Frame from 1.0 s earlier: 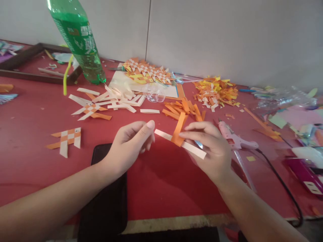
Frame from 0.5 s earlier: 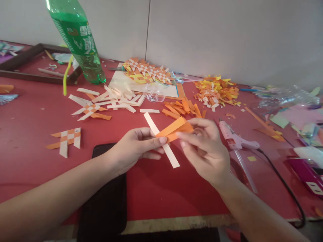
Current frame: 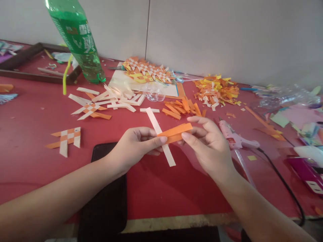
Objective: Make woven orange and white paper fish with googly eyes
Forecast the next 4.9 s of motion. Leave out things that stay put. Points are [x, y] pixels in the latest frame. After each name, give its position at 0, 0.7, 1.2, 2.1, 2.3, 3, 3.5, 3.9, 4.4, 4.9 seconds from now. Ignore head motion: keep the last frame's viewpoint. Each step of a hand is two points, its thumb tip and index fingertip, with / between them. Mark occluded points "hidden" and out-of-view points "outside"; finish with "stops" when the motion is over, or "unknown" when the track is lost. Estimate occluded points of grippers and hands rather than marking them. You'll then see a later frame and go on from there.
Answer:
white paper strip with orange strips attached: [164, 136] [164, 136] [165, 153] [166, 161] stops
pink hot glue gun: [234, 137] [234, 137] [232, 138] hidden hidden [199, 169] [200, 169] [200, 169] [197, 169] [229, 137]
left hand: [169, 138]/[166, 142] [166, 134]/[153, 131] [166, 150]/[161, 149] [161, 162]/[163, 165] [161, 161]/[163, 164] [159, 161]/[163, 164] [159, 160]/[163, 163] [159, 161]/[163, 164] [160, 161]/[163, 164] [157, 159]/[163, 163]
right hand: [183, 133]/[188, 120] [184, 130]/[188, 121] [238, 139]/[234, 134] unknown

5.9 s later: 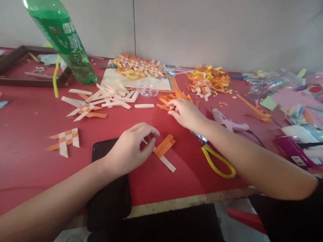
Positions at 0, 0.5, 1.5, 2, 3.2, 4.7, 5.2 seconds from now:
folded orange paper strip: [164, 107] [153, 124] [164, 136] [163, 135] [167, 146] [175, 149] [172, 149]
left hand: [151, 139]/[158, 137] [156, 137]/[145, 109] [161, 136]/[157, 129] [162, 136]/[160, 133] [167, 144]/[163, 139] [151, 161]/[162, 162] [153, 159]/[156, 164]
right hand: [171, 111]/[167, 109] [166, 126]/[161, 122] [163, 140]/[161, 129] [167, 133]/[168, 135] [167, 146]/[166, 145] [169, 155]/[163, 155] [171, 154]/[163, 157]

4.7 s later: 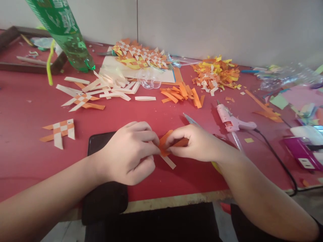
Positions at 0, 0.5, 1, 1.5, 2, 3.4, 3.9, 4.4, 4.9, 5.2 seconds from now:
white paper strip with orange strips attached: [163, 149] [163, 150] [162, 150] [161, 149] [161, 148] [161, 146] [162, 144] [162, 142] [159, 138] [160, 137]
folded orange paper strip: [176, 145] [173, 145] [172, 145] [172, 146] [172, 145] [172, 146] [169, 147] [170, 149] [161, 143] [163, 139]
left hand: [150, 156]/[161, 158] [152, 155]/[155, 160] [152, 153]/[153, 161] [154, 159]/[157, 159] [151, 159]/[158, 159] [148, 164]/[157, 161] [147, 166]/[164, 157] [148, 166]/[169, 154] [147, 146]/[162, 136] [153, 149]/[162, 133]
right hand: [169, 150]/[163, 150] [171, 150]/[163, 152] [170, 151]/[162, 152] [171, 150]/[162, 154] [172, 147]/[167, 148] [172, 149]/[168, 151] [175, 138]/[178, 136] [175, 149]/[169, 149] [168, 144]/[163, 143] [170, 139]/[168, 141]

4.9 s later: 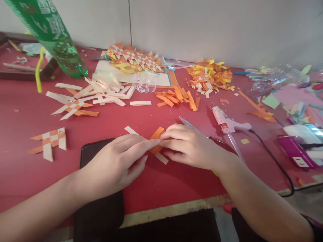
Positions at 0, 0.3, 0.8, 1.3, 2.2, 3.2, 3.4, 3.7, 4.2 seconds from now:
white paper strip with orange strips attached: [155, 145] [156, 144] [161, 156] [161, 155] [159, 149] [161, 150] [159, 153] [159, 150] [159, 150]
folded orange paper strip: [158, 149] [160, 145] [174, 163] [173, 163] [171, 156] [167, 149] [167, 148] [167, 142] [164, 145]
left hand: [143, 154]/[158, 142] [149, 157]/[158, 140] [161, 158]/[157, 164] [158, 155]/[158, 164] [139, 107]/[138, 94] [150, 141]/[150, 141] [151, 149]/[154, 149] [151, 147]/[152, 151] [156, 142]/[155, 144]
right hand: [165, 150]/[160, 149] [167, 146]/[164, 148] [168, 151]/[166, 151] [165, 150]/[165, 148] [168, 134]/[163, 128] [162, 158]/[160, 149] [171, 141]/[159, 146] [163, 144]/[164, 139] [165, 145]/[167, 144]

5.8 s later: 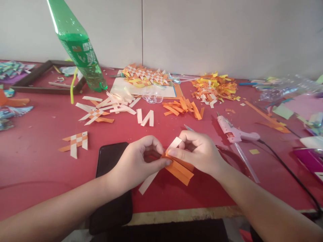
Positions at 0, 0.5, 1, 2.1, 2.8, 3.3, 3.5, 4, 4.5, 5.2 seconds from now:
white paper strip with orange strips attached: [168, 161] [165, 155] [166, 157] [167, 159] [167, 161] [164, 149] [160, 145] [163, 145] [165, 148] [164, 147]
folded orange paper strip: [181, 161] [180, 156] [165, 149] [162, 152] [170, 155] [166, 144] [161, 138] [160, 140] [164, 140] [164, 140]
left hand: [171, 160]/[161, 155] [166, 147]/[159, 147] [165, 151]/[160, 148] [169, 152]/[164, 152] [167, 154]/[164, 160] [162, 143]/[156, 148] [157, 137]/[151, 141] [153, 148]/[152, 137] [162, 172]/[164, 156] [163, 175]/[164, 159]
right hand: [168, 152]/[181, 152] [184, 148]/[179, 154] [171, 149]/[169, 148] [170, 150]/[172, 153] [171, 157]/[172, 158] [169, 152]/[170, 139] [172, 145]/[173, 126] [172, 142]/[176, 125] [174, 142]/[176, 123] [172, 148]/[178, 151]

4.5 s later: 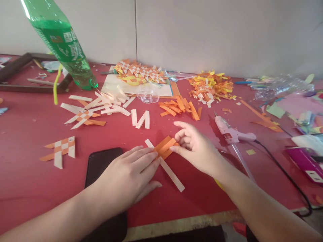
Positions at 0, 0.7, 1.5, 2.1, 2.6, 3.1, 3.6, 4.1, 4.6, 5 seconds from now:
left hand: [159, 180]/[161, 161] [160, 182]/[161, 164] [160, 182]/[161, 164] [160, 183]/[162, 163] [160, 184]/[161, 165] [158, 183]/[158, 167] [159, 184]/[158, 169] [160, 185]/[158, 172] [161, 188]/[164, 161] [161, 186]/[162, 162]
right hand: [172, 146]/[173, 124] [169, 153]/[176, 157] [171, 149]/[177, 150] [172, 144]/[173, 139] [170, 147]/[177, 151] [175, 161]/[173, 161] [177, 162]/[174, 164] [176, 164]/[176, 171] [177, 162]/[176, 175] [178, 163]/[175, 174]

